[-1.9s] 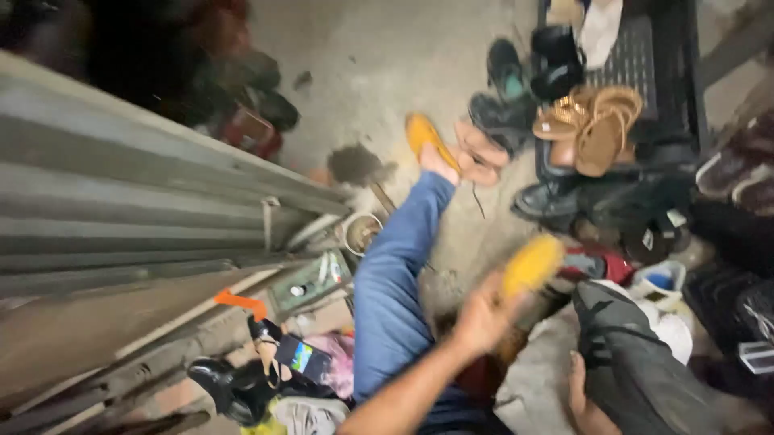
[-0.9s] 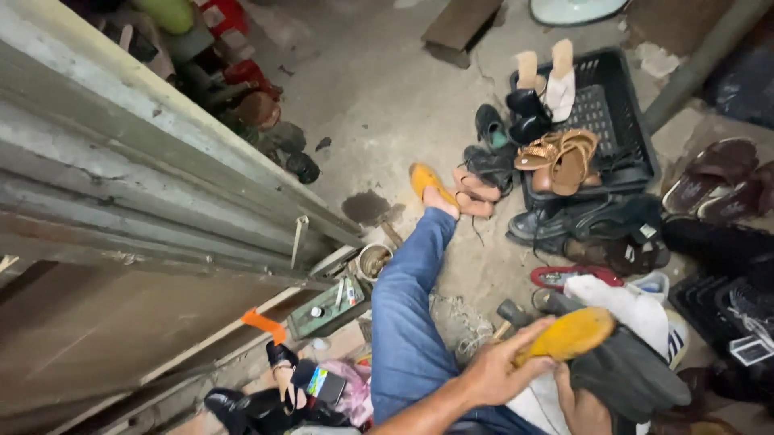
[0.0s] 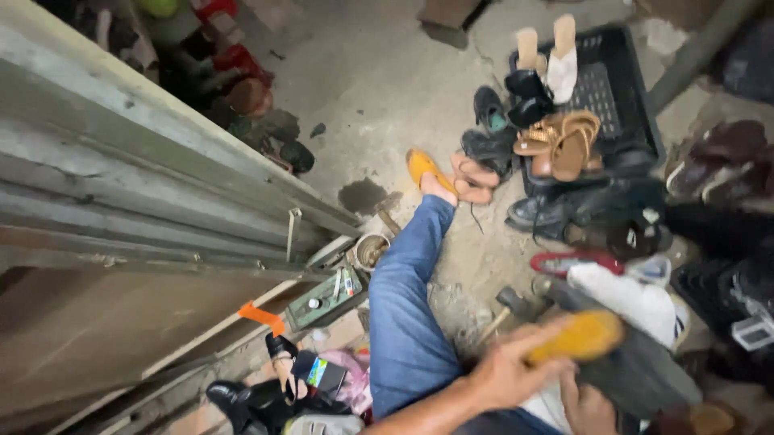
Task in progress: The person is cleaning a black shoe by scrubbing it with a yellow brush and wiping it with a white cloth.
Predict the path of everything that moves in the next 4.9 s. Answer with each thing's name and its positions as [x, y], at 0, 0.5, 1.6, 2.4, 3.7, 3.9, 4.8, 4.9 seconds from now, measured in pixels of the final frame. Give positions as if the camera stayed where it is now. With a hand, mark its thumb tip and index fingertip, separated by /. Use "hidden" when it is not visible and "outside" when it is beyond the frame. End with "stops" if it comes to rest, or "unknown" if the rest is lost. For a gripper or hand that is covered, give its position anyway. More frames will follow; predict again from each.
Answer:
yellow shoe brush: [568, 341] [532, 308] [526, 315] [544, 346] [551, 301] [573, 323] [573, 335] [613, 405]
black lace-up shoe: [626, 356] [620, 365] [612, 367] [588, 359] [605, 305] [600, 305] [628, 353] [632, 350]
left hand: [566, 366]/[567, 321] [536, 325]/[528, 290] [528, 326]/[521, 293] [544, 368]/[545, 322] [555, 330]/[539, 277] [569, 354]/[558, 300] [570, 377]/[579, 330] [589, 427]/[612, 380]
right hand: [578, 383]/[568, 363] [554, 360]/[579, 344] [546, 363]/[572, 353] [583, 362]/[595, 350] [580, 341]/[594, 354] [590, 345]/[613, 352] [613, 409]/[647, 393] [640, 426]/[663, 398]

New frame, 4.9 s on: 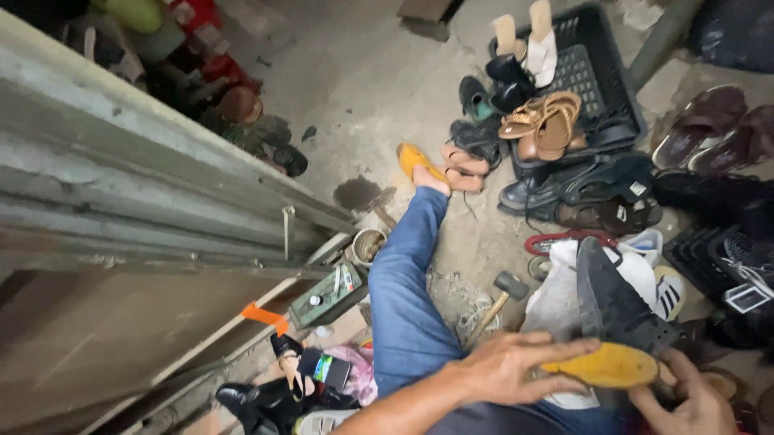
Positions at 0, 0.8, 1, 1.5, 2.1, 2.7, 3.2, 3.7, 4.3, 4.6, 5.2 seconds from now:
yellow shoe brush: [595, 365] [584, 331] [548, 281] [584, 337] [599, 337] [561, 294] [578, 314] [582, 311] [534, 282] [519, 271] [520, 296]
black lace-up shoe: [619, 317] [603, 323] [610, 333] [634, 327] [621, 318] [605, 316] [596, 306] [591, 302] [593, 325] [590, 320] [630, 353]
left hand: [575, 389]/[592, 342] [571, 350]/[575, 303] [543, 303]/[541, 263] [576, 360]/[587, 315] [588, 358]/[603, 317] [557, 313]/[562, 272] [569, 336]/[582, 297] [577, 336]/[592, 293] [532, 304]/[532, 265] [518, 293]/[511, 261] [523, 327]/[532, 285]
right hand: [631, 389]/[651, 360] [613, 383]/[630, 379] [613, 396]/[630, 361] [678, 358]/[653, 338] [678, 344]/[629, 318] [651, 340]/[634, 319] [658, 325]/[628, 296] [652, 315]/[615, 281] [649, 321]/[602, 294] [647, 325]/[597, 290] [545, 373]/[575, 348]

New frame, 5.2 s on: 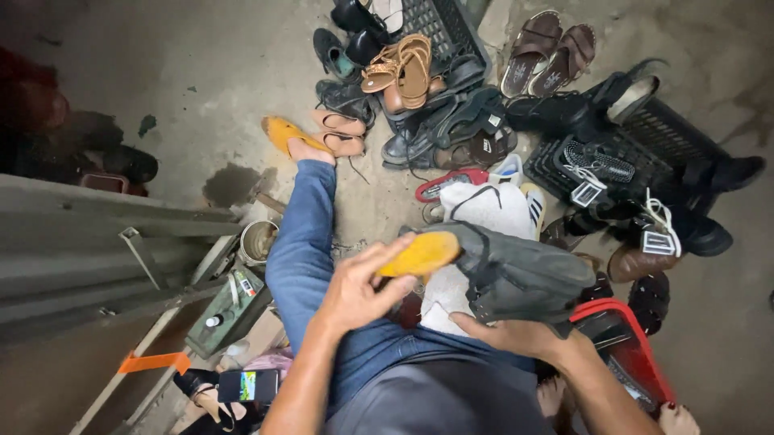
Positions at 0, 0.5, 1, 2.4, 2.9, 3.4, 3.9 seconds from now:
yellow shoe brush: [412, 257] [439, 268] [388, 248] [443, 261] [464, 268] [420, 236] [417, 250]
black lace-up shoe: [514, 275] [520, 275] [486, 261] [481, 225] [471, 219] [497, 246] [505, 261]
left hand: [422, 287]/[420, 243] [431, 293]/[428, 246] [385, 278]/[377, 237] [438, 282]/[429, 236] [453, 290]/[448, 246] [421, 263]/[403, 220] [431, 287]/[427, 251]
right hand: [453, 318]/[472, 285] [467, 322]/[465, 272] [546, 263]/[502, 239] [527, 233]/[487, 218] [551, 230]/[531, 203] [481, 268]/[474, 252] [442, 305]/[464, 263]

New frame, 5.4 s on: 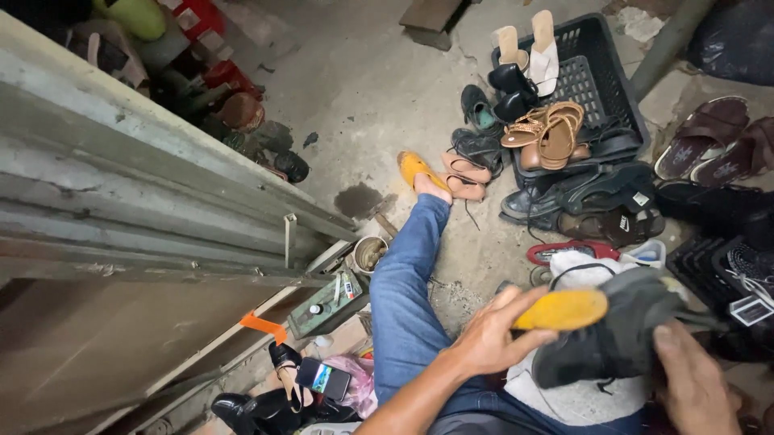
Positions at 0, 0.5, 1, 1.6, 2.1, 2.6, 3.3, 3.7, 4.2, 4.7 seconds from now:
yellow shoe brush: [554, 312] [585, 364] [587, 361] [565, 350] [543, 310] [538, 345] [567, 289] [574, 323] [583, 327] [563, 285]
black lace-up shoe: [611, 330] [587, 342] [600, 345] [602, 325] [622, 298] [617, 318] [610, 343] [603, 326] [586, 313] [592, 331]
left hand: [550, 340]/[544, 287] [577, 378]/[583, 324] [592, 373]/[590, 326] [570, 364]/[567, 312] [547, 332]/[532, 279] [545, 363]/[545, 314] [570, 320]/[571, 273] [562, 328]/[567, 283] [577, 335]/[586, 304] [566, 300]/[568, 263]
right hand: [662, 331]/[646, 324] [667, 303]/[605, 307] [690, 315]/[605, 309] [669, 288]/[591, 272] [575, 354]/[601, 345] [604, 373]/[589, 370] [619, 389]/[639, 410] [587, 390]/[626, 416] [556, 383]/[595, 393] [557, 384]/[586, 375]

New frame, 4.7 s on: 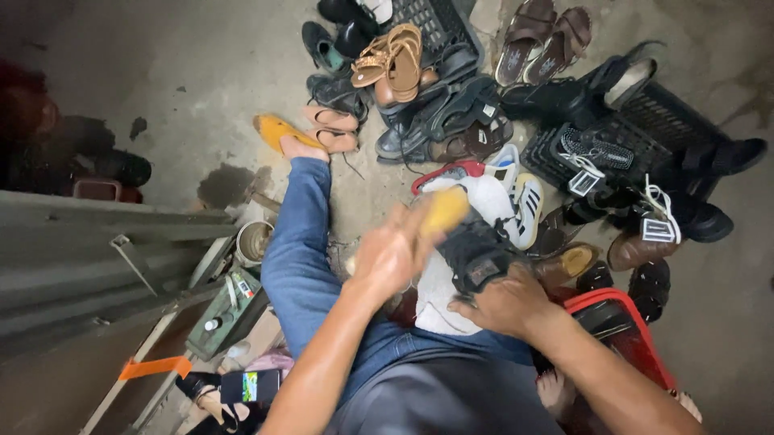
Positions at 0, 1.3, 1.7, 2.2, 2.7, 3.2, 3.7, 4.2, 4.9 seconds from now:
yellow shoe brush: [432, 221] [442, 268] [431, 242] [447, 257] [410, 240] [376, 249] [391, 289] [376, 221] [412, 244]
black lace-up shoe: [472, 248] [473, 238] [469, 239] [501, 193] [455, 199] [426, 219] [441, 226] [467, 260] [456, 237]
left hand: [437, 235]/[431, 198] [438, 280]/[435, 238] [435, 273]/[432, 233] [453, 279]/[449, 237] [409, 263]/[394, 228] [357, 236]/[398, 280] [374, 256]/[404, 293] [378, 237]/[373, 210] [419, 267]/[410, 224]
right hand: [454, 306]/[476, 286] [503, 276]/[496, 310] [496, 254]/[455, 267] [520, 186]/[487, 179] [484, 203]/[449, 196] [468, 215]/[436, 212] [478, 225]/[460, 216] [476, 306]/[472, 271] [446, 284]/[446, 249]

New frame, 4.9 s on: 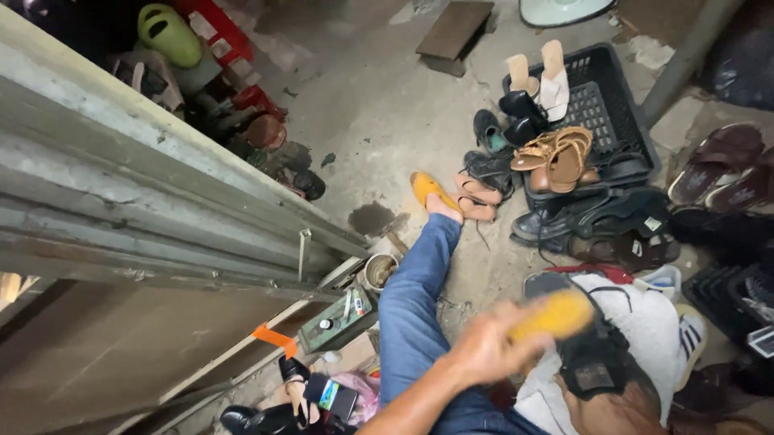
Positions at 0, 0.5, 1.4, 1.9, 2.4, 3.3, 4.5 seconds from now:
yellow shoe brush: [544, 320] [555, 317] [569, 339] [559, 328] [552, 327] [547, 352] [598, 362]
black lace-up shoe: [587, 338] [594, 344] [589, 332] [597, 331] [615, 319] [675, 311] [646, 369]
left hand: [547, 345]/[546, 302] [557, 359]/[569, 318] [558, 362]/[566, 311] [553, 354]/[559, 305] [550, 362]/[553, 311] [554, 379]/[548, 329] [599, 381]/[603, 335]
right hand: [561, 384]/[572, 346] [566, 387]/[592, 359] [610, 407]/[607, 370] [660, 375]/[611, 361] [638, 383]/[606, 372] [678, 390]/[654, 360] [748, 426]/[703, 417]

